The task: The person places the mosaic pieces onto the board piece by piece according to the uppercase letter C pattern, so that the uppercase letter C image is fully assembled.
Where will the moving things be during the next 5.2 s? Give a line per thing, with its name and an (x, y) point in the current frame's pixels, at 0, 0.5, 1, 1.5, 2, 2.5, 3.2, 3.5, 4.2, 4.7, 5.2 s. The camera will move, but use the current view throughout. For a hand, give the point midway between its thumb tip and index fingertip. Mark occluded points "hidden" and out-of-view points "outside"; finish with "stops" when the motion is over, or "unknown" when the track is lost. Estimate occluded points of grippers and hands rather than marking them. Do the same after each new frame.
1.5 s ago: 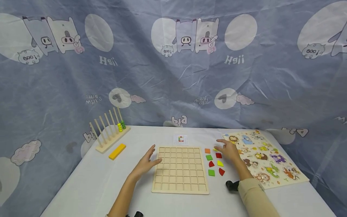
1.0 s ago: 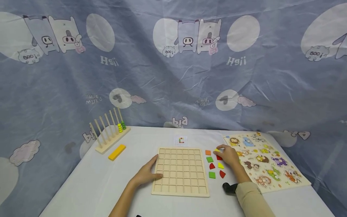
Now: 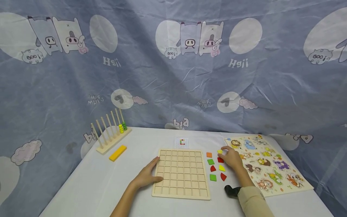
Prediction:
yellow quarter-circle mosaic piece: (220, 151) (219, 151) (219, 151) (219, 151) (202, 150) (187, 153) (186, 157) stops
right hand: (224, 152) (224, 153) (223, 153) (222, 152) (204, 150) (190, 153) (189, 158) (189, 158) (189, 158) (199, 153) (224, 155)

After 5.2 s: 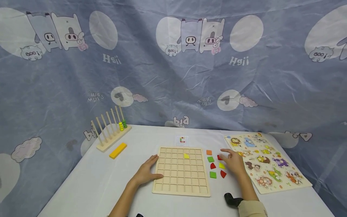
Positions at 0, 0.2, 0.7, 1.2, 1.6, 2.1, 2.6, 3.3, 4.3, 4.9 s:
red square mosaic piece: (220, 157) (220, 157) (220, 156) (218, 152) (200, 146) (181, 146) (181, 154) stops
right hand: (224, 153) (226, 156) (226, 158) (223, 154) (205, 148) (186, 147) (185, 154) (185, 155) (210, 155) (224, 164)

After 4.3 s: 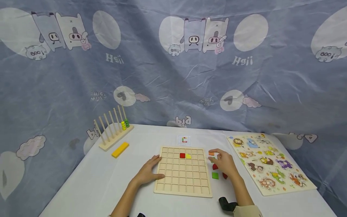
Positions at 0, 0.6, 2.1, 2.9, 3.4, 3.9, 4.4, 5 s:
yellow quarter-circle mosaic piece: hidden (224, 165) (224, 163) (207, 159) (188, 154) (178, 151) (177, 155) (176, 155)
right hand: (212, 155) (226, 165) (229, 164) (213, 160) (192, 154) (183, 152) (181, 156) (181, 156)

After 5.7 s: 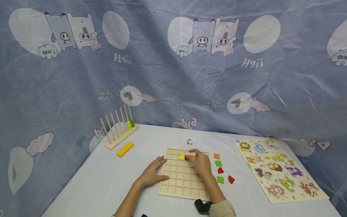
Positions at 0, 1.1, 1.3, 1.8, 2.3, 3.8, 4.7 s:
green square mosaic piece: (219, 163) (219, 163) (219, 163) (220, 161) (204, 158) (181, 162) (181, 163)
right hand: (192, 154) (224, 163) (224, 163) (225, 162) (209, 159) (186, 163) (192, 163)

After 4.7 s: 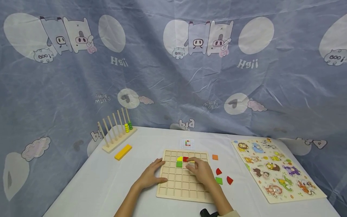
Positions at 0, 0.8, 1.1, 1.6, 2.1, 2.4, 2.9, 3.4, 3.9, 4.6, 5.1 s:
green square mosaic piece: (219, 181) (219, 181) (219, 181) (219, 179) (213, 172) (198, 170) (181, 169) (179, 170) stops
right hand: (190, 164) (224, 177) (224, 181) (225, 180) (218, 173) (204, 171) (187, 171) (184, 171) (185, 171) (203, 169) (220, 171)

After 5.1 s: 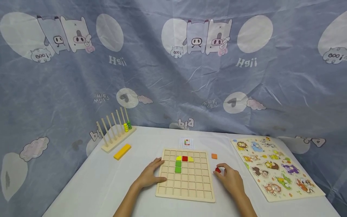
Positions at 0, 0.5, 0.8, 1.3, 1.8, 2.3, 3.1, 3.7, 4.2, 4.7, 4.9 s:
red quarter-circle mosaic piece: (218, 170) (219, 169) (219, 169) (210, 167) (187, 174) (178, 176) stops
right hand: (219, 170) (223, 171) (224, 171) (215, 169) (191, 176) (182, 177) (187, 177) (221, 177) (237, 178) (224, 162) (220, 157)

